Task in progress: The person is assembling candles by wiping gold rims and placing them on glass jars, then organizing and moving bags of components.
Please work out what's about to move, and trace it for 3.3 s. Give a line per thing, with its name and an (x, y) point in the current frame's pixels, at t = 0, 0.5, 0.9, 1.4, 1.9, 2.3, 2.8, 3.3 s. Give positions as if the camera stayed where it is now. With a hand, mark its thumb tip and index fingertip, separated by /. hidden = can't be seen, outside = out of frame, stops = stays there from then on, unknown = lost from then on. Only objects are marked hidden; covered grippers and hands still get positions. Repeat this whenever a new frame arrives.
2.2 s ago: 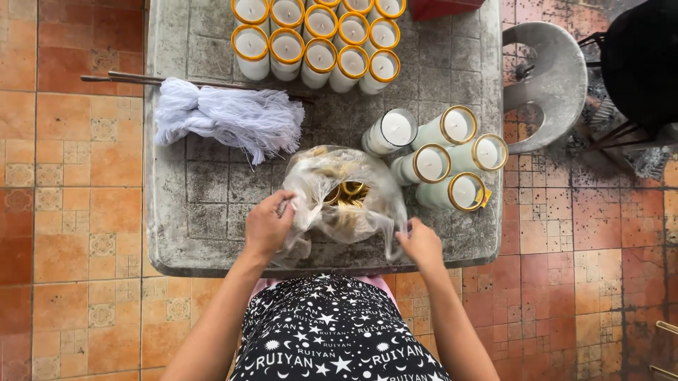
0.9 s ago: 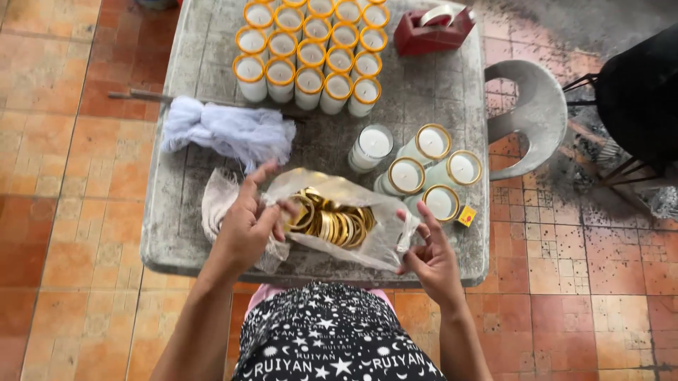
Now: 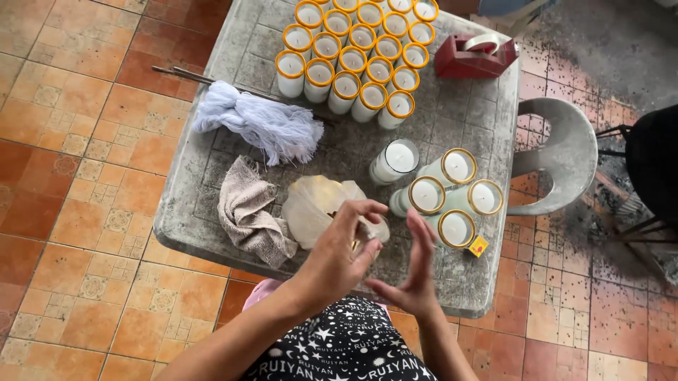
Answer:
small plastic bag of pale gold rims: (326, 212) (329, 289) (282, 281) outside outside (5, 197) outside outside
left hand: (382, 251)/(389, 217) (311, 270)/(314, 265) (142, 195)/(112, 188) (63, 297)/(66, 315) outside outside outside outside
right hand: (362, 279)/(406, 219) (317, 259)/(321, 248) (275, 262)/(279, 241) outside outside (62, 162)/(53, 158) outside outside

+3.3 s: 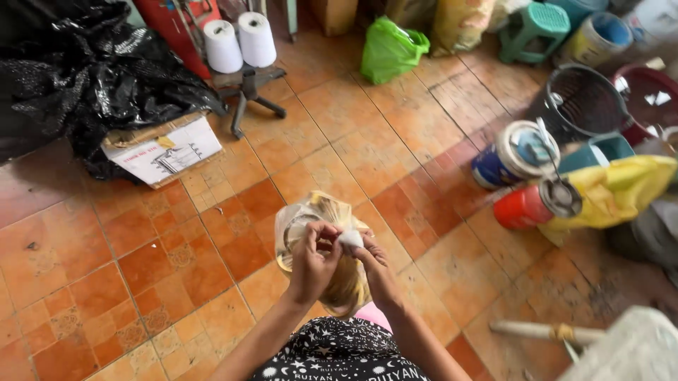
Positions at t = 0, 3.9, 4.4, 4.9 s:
small plastic bag of pale gold rims: (321, 249) outside stops
left hand: (343, 236)/(335, 231) outside outside outside

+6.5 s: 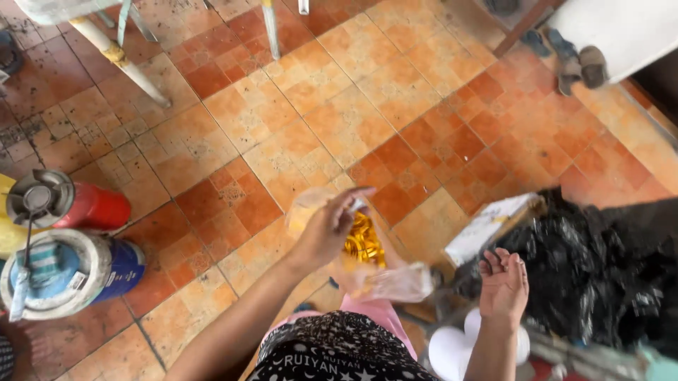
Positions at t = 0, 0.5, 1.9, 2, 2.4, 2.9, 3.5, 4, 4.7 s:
large plastic bag of orange-gold rims: (352, 243) outside outside outside outside outside outside outside outside
left hand: (349, 217)/(372, 192) outside outside outside outside outside outside outside outside
right hand: (515, 257)/(507, 264) (378, 90)/(377, 79) outside outside outside outside outside outside outside

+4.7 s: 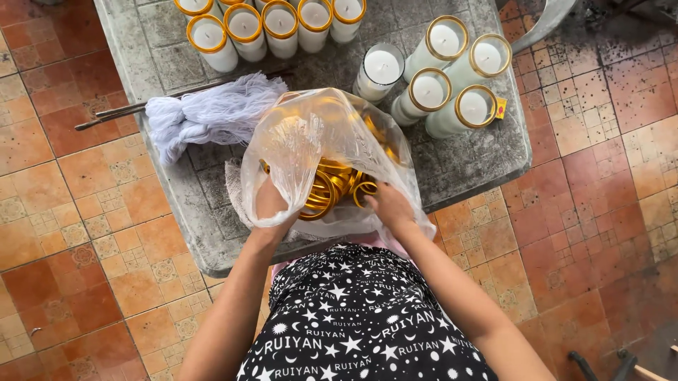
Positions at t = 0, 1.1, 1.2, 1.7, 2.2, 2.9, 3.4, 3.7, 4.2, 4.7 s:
large plastic bag of orange-gold rims: (326, 169) (335, 171) (335, 173) (331, 170) (339, 177) (331, 179) (316, 172) (307, 170) (318, 171) (303, 176)
single gold rim: hidden hidden hidden hidden hidden hidden hidden hidden (403, 145) (362, 138)
left hand: (305, 185)/(289, 171) (311, 179)/(311, 169) (332, 174)/(317, 159) (242, 210)/(206, 200) (328, 180)/(318, 187) (333, 146)/(316, 131) (261, 147)/(254, 131) (254, 181)/(251, 170) (313, 179)/(287, 145) (347, 122)/(346, 99)
right hand: (365, 199)/(375, 187) (380, 206)/(378, 191) (375, 196)/(388, 176) (427, 207)/(414, 138) (425, 219)/(404, 138) (405, 230)/(403, 143) (378, 191)/(369, 179) (311, 134)/(309, 125) (422, 153)/(421, 148) (418, 124)/(464, 88)

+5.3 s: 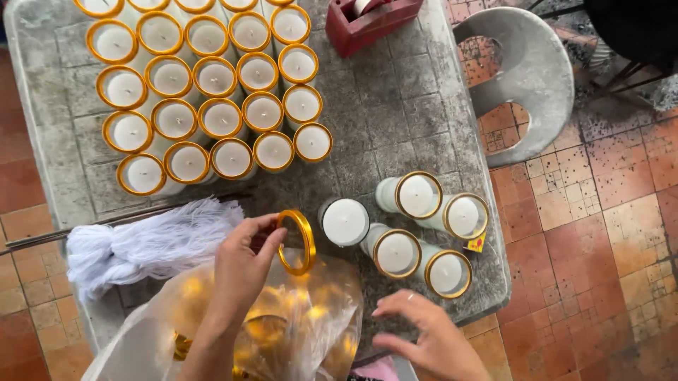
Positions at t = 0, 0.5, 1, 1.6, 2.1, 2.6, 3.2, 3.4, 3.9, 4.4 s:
large plastic bag of orange-gold rims: (249, 323) (249, 323) (249, 323) (249, 323) (248, 322) (273, 309) (266, 311) (265, 331) (274, 333) (267, 347)
single gold rim: (296, 242) (309, 235) (350, 217) stops
left hand: (282, 231)/(281, 218) (301, 213)/(299, 205) (338, 199)/(334, 194) (338, 246)/(328, 206) (252, 364)/outside outside outside outside (181, 380)/(173, 363) outside/(170, 363)
right hand: (374, 343)/(374, 317) (344, 281)/(346, 283) (373, 203)/(369, 190) (355, 240)/(360, 199) outside outside/(328, 365) outside/(226, 365) outside outside outside

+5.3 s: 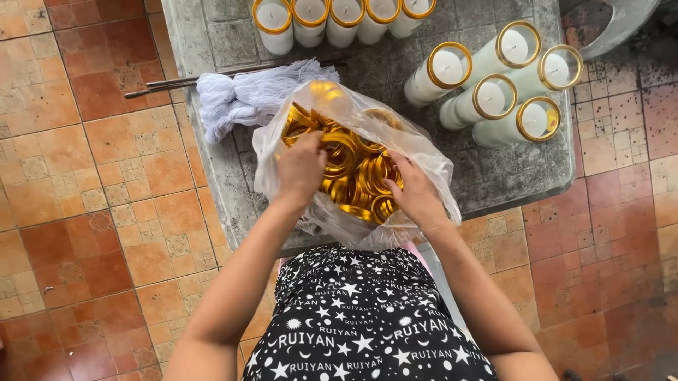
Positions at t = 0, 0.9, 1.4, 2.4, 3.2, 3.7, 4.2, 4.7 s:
large plastic bag of orange-gold rims: (352, 166) (350, 154) (350, 154) (350, 154) (350, 155) (338, 161) (361, 158) (364, 160)
bunch of gold rims: hidden (366, 177) (449, 166) (382, 172) (410, 144) (407, 139) (405, 136) (402, 151)
left hand: (323, 154)/(322, 138) (353, 163)/(359, 161) (352, 158)/(346, 152) (361, 209)/(360, 205) (323, 133)/(304, 118) (261, 131)/(272, 138) (341, 161)/(328, 139) (368, 193)/(367, 175)
right hand: (386, 182)/(389, 153) (366, 197)/(368, 173) (448, 177)/(446, 179) (367, 192)/(376, 174) (381, 154)/(387, 150) (372, 172)/(374, 158) (384, 153)/(403, 131) (368, 198)/(388, 166)

